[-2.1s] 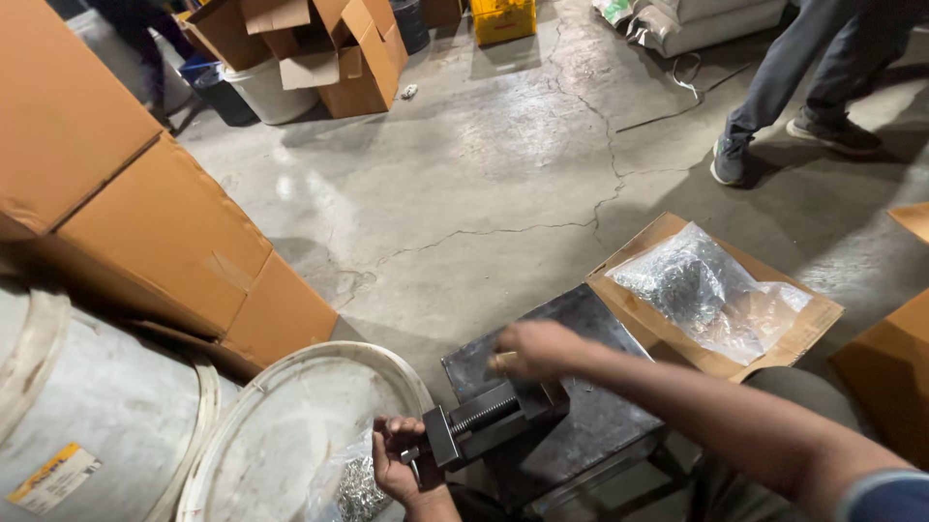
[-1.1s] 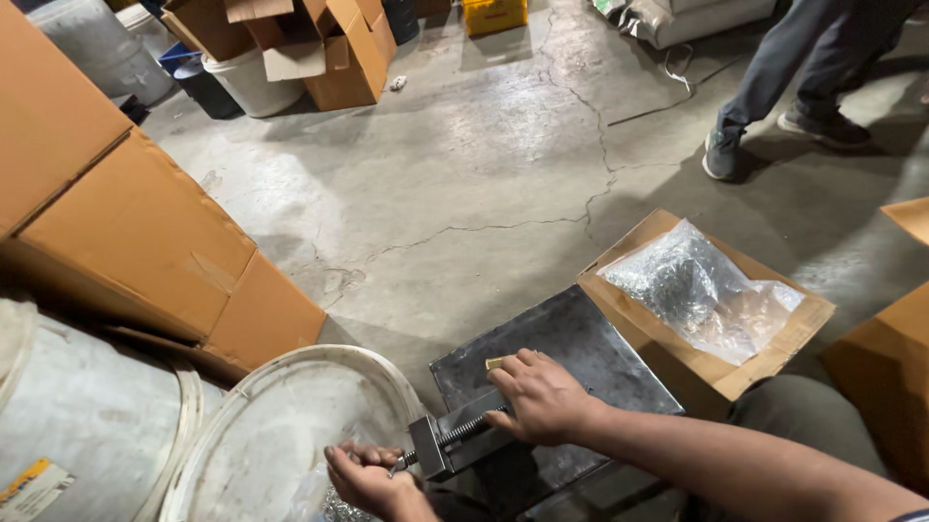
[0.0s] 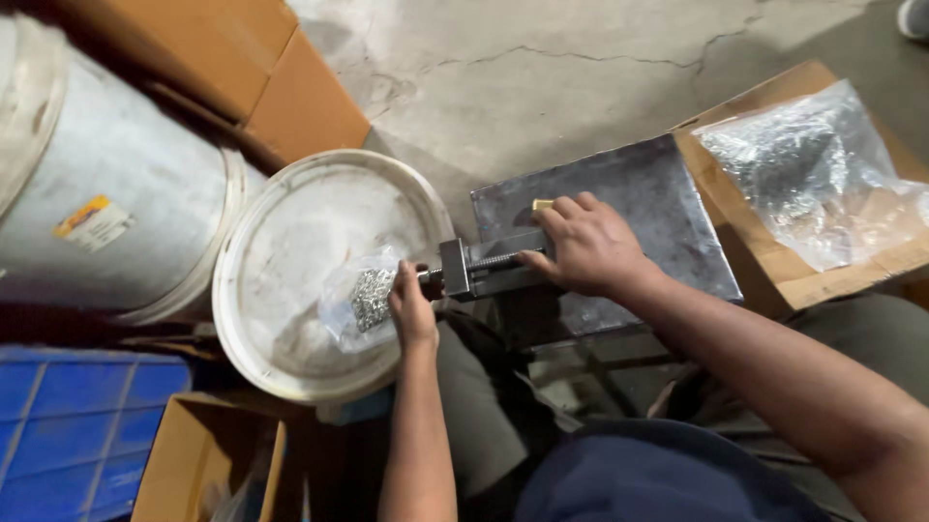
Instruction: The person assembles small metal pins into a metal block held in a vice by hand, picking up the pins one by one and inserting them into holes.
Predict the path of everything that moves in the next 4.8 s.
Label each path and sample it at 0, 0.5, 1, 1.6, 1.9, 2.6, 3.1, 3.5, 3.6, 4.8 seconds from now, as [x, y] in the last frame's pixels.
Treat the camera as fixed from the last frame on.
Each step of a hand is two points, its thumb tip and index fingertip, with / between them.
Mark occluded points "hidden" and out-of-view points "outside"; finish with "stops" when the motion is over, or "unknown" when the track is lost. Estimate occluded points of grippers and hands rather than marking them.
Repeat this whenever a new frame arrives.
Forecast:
left hand: [396, 247]/[425, 250] [418, 250]/[443, 266] [537, 302]/[575, 306] [560, 279]/[586, 267] [553, 276]/[581, 265] [391, 267]/[380, 247] [423, 245]/[430, 238] [458, 269]/[462, 267] [509, 276]/[525, 279] [578, 271]/[604, 266]
right hand: [520, 258]/[536, 215] [527, 260]/[540, 219] [611, 213]/[604, 190] [581, 266]/[582, 255] [567, 266]/[573, 228] [564, 295]/[577, 218] [569, 291]/[584, 222] [573, 293]/[586, 223] [576, 295]/[586, 224] [629, 314]/[625, 270]

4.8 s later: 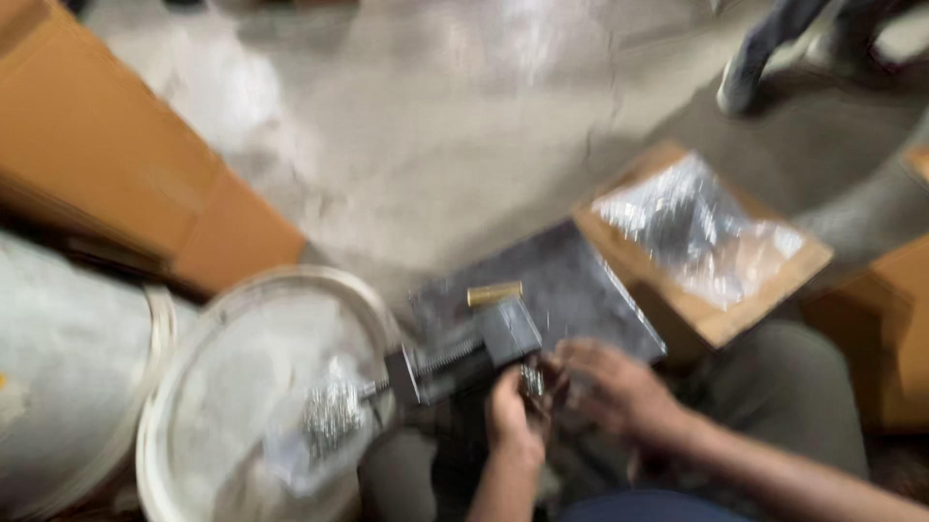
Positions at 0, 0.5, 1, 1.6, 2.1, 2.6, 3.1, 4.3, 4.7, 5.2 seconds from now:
small bunch of metal pins: [531, 381] [544, 380] [536, 383] [467, 458] hidden hidden hidden hidden hidden hidden
left hand: [517, 360]/[538, 351] [531, 356]/[546, 353] [528, 355]/[531, 348] [455, 422]/[463, 438] [330, 412]/[321, 421] [318, 405]/[320, 407] [328, 411]/[316, 428] [365, 408]/[369, 420] [365, 393]/[363, 398] [358, 369]/[364, 368]
right hand: [567, 397]/[553, 356] [568, 366]/[555, 343] [550, 387]/[540, 348] [595, 342]/[580, 334] [563, 361]/[547, 346] [563, 363]/[549, 348] [562, 364]/[554, 350] [579, 369]/[571, 346] [592, 393]/[572, 381] [586, 382]/[580, 373]

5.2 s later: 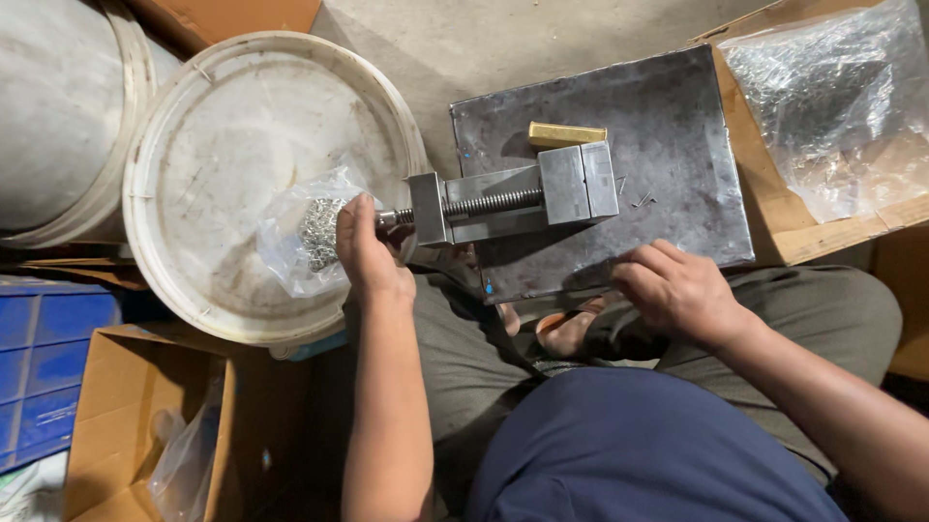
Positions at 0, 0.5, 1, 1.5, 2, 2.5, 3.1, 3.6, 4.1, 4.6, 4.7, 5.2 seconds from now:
small metal pin: hidden hidden [589, 146] [583, 147] [582, 155] [584, 179] [584, 179] [584, 179] [584, 179] [584, 179] [584, 179] hidden
small metal pin: hidden hidden hidden hidden hidden hidden hidden hidden [663, 207] [655, 260] [645, 255] [592, 158]
left hand: [360, 199]/[367, 200] [370, 191]/[376, 195] [371, 198]/[366, 193] [372, 200]/[358, 190] [364, 206]/[373, 207] [367, 227]/[367, 219] [361, 236]/[348, 214] [409, 298]/[358, 282] [634, 287]/[623, 280] [661, 259]/[651, 253] [647, 256]/[639, 259] [616, 256]/[614, 244]
right hand: [621, 285]/[619, 274] [629, 172]/[631, 177] [595, 157]/[598, 158] [587, 159]/[595, 158] [583, 162]/[587, 155] [592, 151]/[594, 147] [659, 214]/[660, 201] [646, 208]/[662, 209] [682, 213]/[686, 206] [664, 256]/[656, 267] [658, 258]/[652, 262] [609, 170]/[612, 158]

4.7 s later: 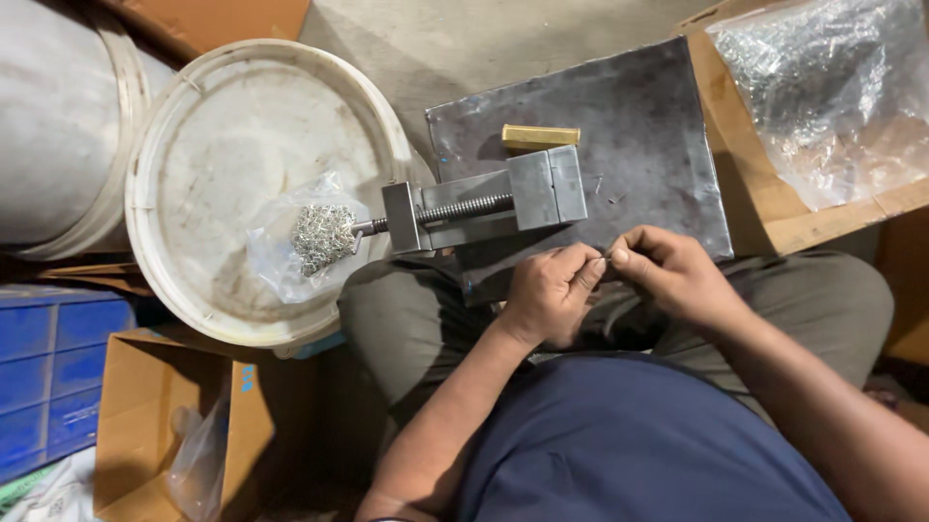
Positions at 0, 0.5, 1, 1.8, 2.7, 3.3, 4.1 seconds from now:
small metal pin: [605, 257] [544, 166] [537, 165] [542, 174] [542, 174] hidden hidden
small metal pin: hidden hidden hidden hidden [585, 214] [542, 168] [543, 176]
left hand: [602, 260]/[597, 263] [573, 260]/[574, 247] [563, 261]/[566, 247] [566, 260]/[564, 249] [570, 262]/[572, 248] [568, 267]/[572, 251] [570, 269]/[567, 255]
right hand: [618, 259]/[613, 263] [557, 179]/[558, 168] [543, 173]/[544, 164] [588, 180]/[591, 169] [582, 219]/[586, 212] [546, 178]/[547, 166] [600, 197]/[607, 188]

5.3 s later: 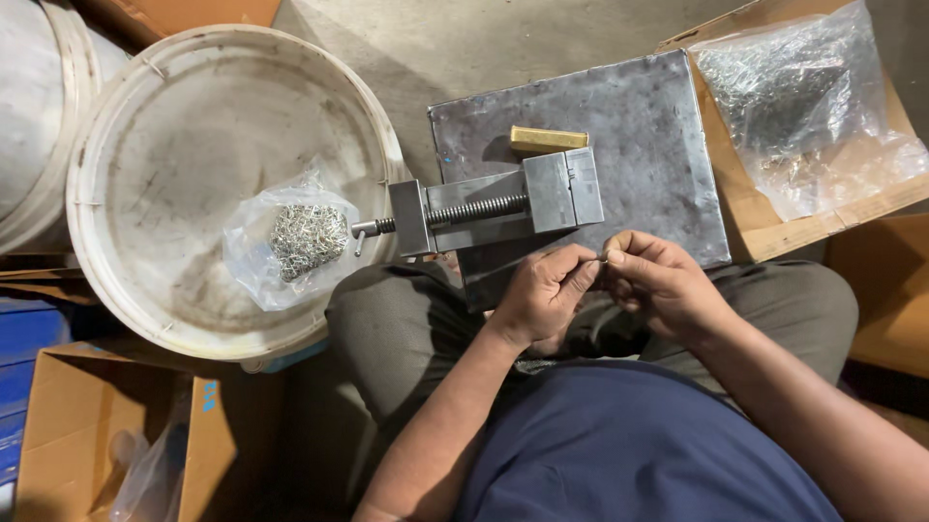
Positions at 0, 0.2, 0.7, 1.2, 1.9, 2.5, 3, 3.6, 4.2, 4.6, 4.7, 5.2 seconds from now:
small metal pin: [602, 260] [592, 258] [573, 162] [563, 167] hidden hidden hidden hidden hidden hidden hidden hidden
handful of silver pins: hidden hidden hidden hidden hidden hidden hidden [836, 152] [890, 168] [670, 193] [653, 186] [657, 213]
left hand: [599, 265]/[599, 264] [588, 266]/[591, 273] [585, 265]/[591, 249] [585, 265]/[590, 249] [549, 279]/[544, 266] [571, 244]/[565, 221] [578, 243]/[570, 224] [562, 281]/[556, 263] [617, 280]/[606, 266] [644, 279]/[627, 265] [644, 283]/[626, 269] [631, 291]/[614, 276]
right hand: [616, 256]/[610, 262] [605, 266]/[606, 255] [589, 167]/[593, 159] [584, 167]/[584, 153] [844, 136]/[852, 123] [814, 133]/[832, 115] [809, 112]/[826, 105] [889, 113]/[866, 112] [926, 112]/[920, 131] [702, 163]/[690, 175] [676, 164]/[666, 177] [696, 163]/[676, 167]

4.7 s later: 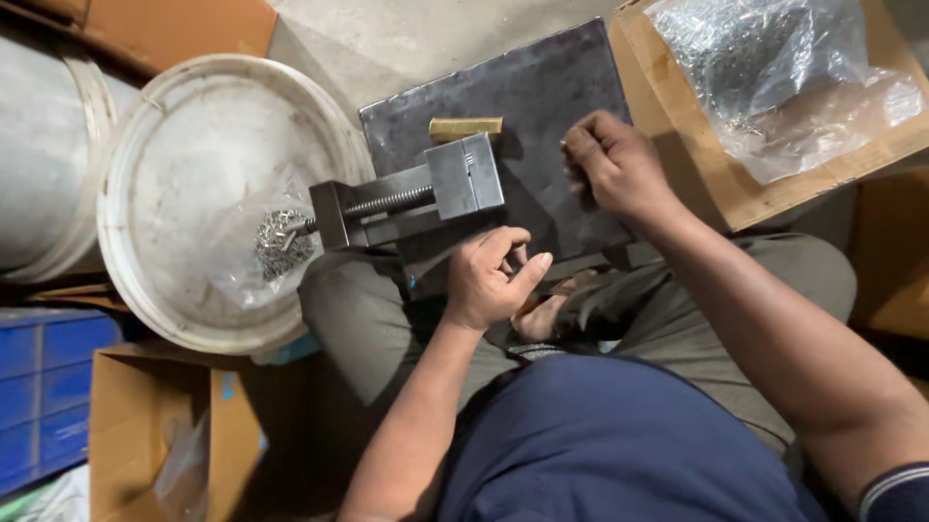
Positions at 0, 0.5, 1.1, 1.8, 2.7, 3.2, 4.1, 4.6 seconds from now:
handful of silver pins: [572, 157] [567, 182] [543, 177] stops
few silver pins: hidden hidden hidden [582, 185] [507, 269] [478, 279] [458, 275] [463, 274]
left hand: [547, 257]/[529, 244] [532, 266]/[516, 252] [530, 271]/[517, 253] [502, 230]/[528, 205] [472, 227]/[509, 213] [445, 234]/[480, 226] [431, 230]/[466, 230] [461, 228]/[470, 244]
right hand: [571, 130]/[568, 145] [569, 128]/[560, 134] [584, 89]/[558, 110] [617, 159]/[581, 171] [530, 334]/[505, 202] [467, 259]/[466, 244] [455, 246]/[456, 230] [468, 245]/[466, 226]

